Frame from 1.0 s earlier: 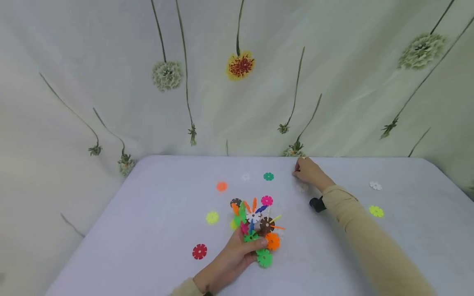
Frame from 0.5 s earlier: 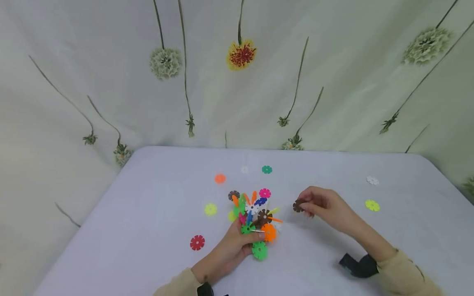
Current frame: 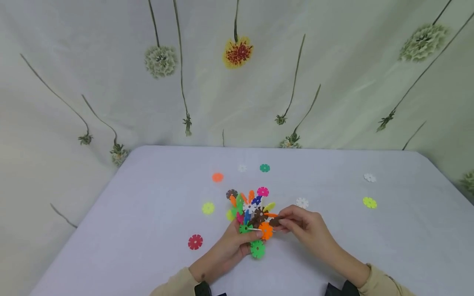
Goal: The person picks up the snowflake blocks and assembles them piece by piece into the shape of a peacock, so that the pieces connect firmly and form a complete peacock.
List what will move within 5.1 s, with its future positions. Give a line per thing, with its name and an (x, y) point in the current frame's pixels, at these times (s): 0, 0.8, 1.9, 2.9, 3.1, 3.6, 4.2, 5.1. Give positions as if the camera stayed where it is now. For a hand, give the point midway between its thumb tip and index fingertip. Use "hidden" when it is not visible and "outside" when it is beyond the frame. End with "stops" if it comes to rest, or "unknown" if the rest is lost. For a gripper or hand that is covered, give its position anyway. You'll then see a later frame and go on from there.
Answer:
multicolored snowflake block assembly: (252, 218) (253, 221) (244, 213) (245, 214) (244, 213) (238, 205) (227, 194) (237, 206)
brown snowflake block: (276, 221) (270, 222) (264, 214) (265, 213) (265, 213) (256, 200) (244, 184) (260, 205)
white snowflake block: (302, 203) (302, 203) (310, 213) (268, 221) (268, 222) (260, 209) (251, 189) hidden
pink snowflake block: (263, 192) (263, 192) (263, 192) (263, 192) (263, 192) (263, 192) (262, 194) (265, 225)
left hand: (251, 219) (251, 221) (243, 214) (246, 214) (247, 214) (235, 203) (225, 195) (239, 203)
right hand: (269, 221) (262, 226) (295, 215) (260, 226) (259, 227) (259, 215) (253, 194) (253, 225)

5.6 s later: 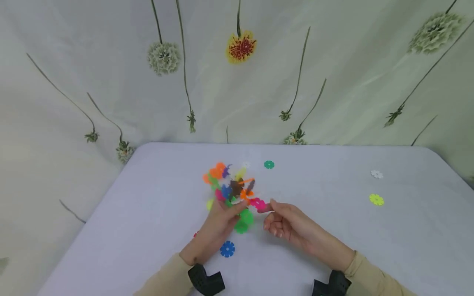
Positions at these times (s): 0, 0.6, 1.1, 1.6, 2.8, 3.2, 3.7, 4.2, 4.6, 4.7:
multicolored snowflake block assembly: (232, 191) (223, 185) (241, 191) (243, 192) (230, 179) (218, 173) (229, 181) (235, 188) (235, 192) (235, 194)
brown snowflake block: (250, 186) (238, 177) (259, 182) (262, 184) (243, 174) (228, 164) (244, 171) (253, 177) (253, 180) (254, 182)
white snowflake block: hidden hidden hidden hidden hidden (236, 169) (250, 178) (262, 181) hidden hidden
pink snowflake block: (258, 204) (246, 193) (267, 199) (269, 200) (250, 192) (238, 179) (252, 188) (263, 192) (265, 194) (265, 198)
blue snowflake block: (227, 248) (235, 246) (266, 208) (268, 210) (250, 199) (242, 186) (251, 195) (262, 198) (263, 201) (264, 204)
teal snowflake block: (269, 164) (269, 164) (269, 164) (269, 164) (269, 164) (269, 166) (270, 178) (268, 207) (267, 211) (267, 214)
left hand: (230, 187) (223, 182) (236, 194) (239, 194) (231, 192) (223, 186) (231, 187) (237, 192) (239, 194) (241, 198)
right hand: (250, 213) (225, 250) (256, 214) (257, 214) unknown

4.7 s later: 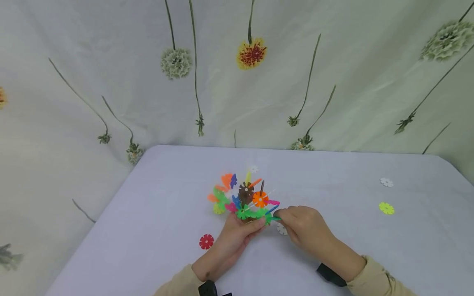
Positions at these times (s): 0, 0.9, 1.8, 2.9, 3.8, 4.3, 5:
multicolored snowflake block assembly: (244, 198) (255, 186) (281, 169) (287, 175) stops
brown snowflake block: (262, 187) (276, 173) hidden hidden hidden hidden hidden
pink snowflake block: (273, 202) (287, 188) (303, 169) (308, 174) stops
blue snowflake block: (273, 209) (288, 196) (305, 172) hidden hidden hidden hidden
teal snowflake block: (276, 219) (289, 205) (309, 178) (314, 183) stops
red snowflake block: (207, 242) (207, 242) (207, 242) (207, 242) (218, 223) (282, 240) (280, 237)
yellow snowflake block: (387, 208) (387, 208) (387, 208) (386, 208) (369, 202) (296, 233) (291, 238)
left hand: (249, 202) (247, 203) (272, 176) (208, 216) (211, 225) (270, 231) (270, 232)
right hand: (267, 219) (283, 203) (309, 197) (378, 203) (355, 202) (286, 234) (280, 244)

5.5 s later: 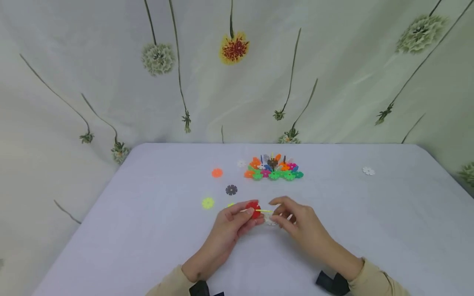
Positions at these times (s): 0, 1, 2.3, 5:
red snowflake block: (253, 210) (254, 220) (236, 203) (263, 236)
yellow snowflake block: (263, 211) (257, 232) (231, 213) (250, 243)
white snowflake block: (271, 220) (267, 213) (242, 208) (264, 251)
green snowflake block: (235, 223) (235, 223) (235, 223) (266, 226)
left hand: (247, 207) (244, 218) (225, 196) (252, 228)
right hand: (261, 215) (255, 217) (246, 197) unknown

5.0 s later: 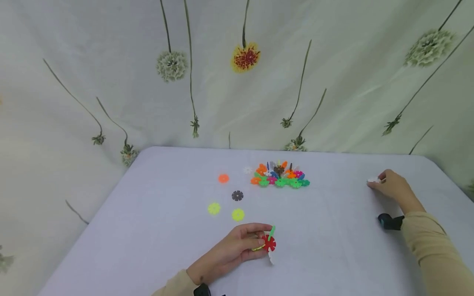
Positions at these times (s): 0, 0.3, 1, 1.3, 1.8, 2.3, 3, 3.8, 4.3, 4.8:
red snowflake block: (269, 243) (265, 237) (267, 238) (268, 239) (269, 239) (269, 242) (303, 203) (315, 200) (322, 199) (322, 199)
yellow snowflake block: (258, 248) (257, 244) (263, 248) (269, 250) (271, 248) (270, 249) (301, 211) (318, 204) (329, 199) (329, 199)
white snowflake block: (270, 257) (268, 249) (269, 238) hidden hidden hidden hidden hidden hidden hidden
green snowflake block: (273, 233) (269, 228) (260, 228) (265, 231) (270, 230) (270, 232) (306, 200) (316, 209) stops
white snowflake block: hidden (350, 188) (285, 232) (281, 232) (285, 228) (283, 233) (316, 202) (320, 205) (318, 201) (318, 201)
yellow snowflake block: (214, 209) (214, 209) (214, 209) (214, 209) (214, 209) (214, 209) (214, 209) (214, 209) (214, 206) (230, 209)
yellow snowflake block: (238, 215) (238, 215) (238, 215) (238, 215) (238, 215) (238, 215) (238, 215) (238, 215) (238, 215) (255, 223)
left hand: (259, 234) (258, 230) (255, 231) (260, 234) (257, 232) (260, 235) (226, 204) (206, 206) (206, 205) (220, 209)

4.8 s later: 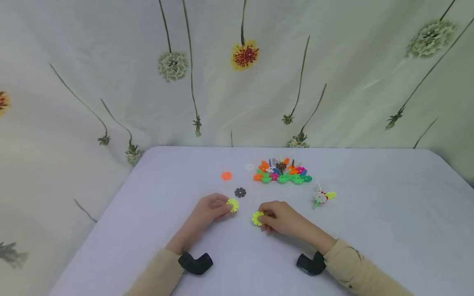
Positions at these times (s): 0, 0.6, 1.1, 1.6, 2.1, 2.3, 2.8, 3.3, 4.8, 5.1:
yellow snowflake block: (233, 206) (258, 223) (263, 229) (262, 227) (269, 216) (272, 224) (279, 232) (280, 236) (293, 216) (291, 215)
yellow snowflake block: (258, 219) (273, 227) (271, 234) (271, 232) (279, 214) (279, 216) (278, 221) (276, 225) (283, 214) (279, 217)
brown snowflake block: (240, 192) (240, 192) (240, 192) (240, 192) (240, 192) (240, 192) (252, 203) (265, 218) (275, 221) (275, 229)
left hand: (223, 206) (249, 223) (254, 230) (255, 228) (237, 202) (230, 193) (243, 204) (258, 217) (241, 196) (218, 173)
right hand: (248, 220) (261, 223) (261, 229) (261, 227) (272, 216) (271, 216) (270, 217) (267, 220) (272, 212) (269, 214)

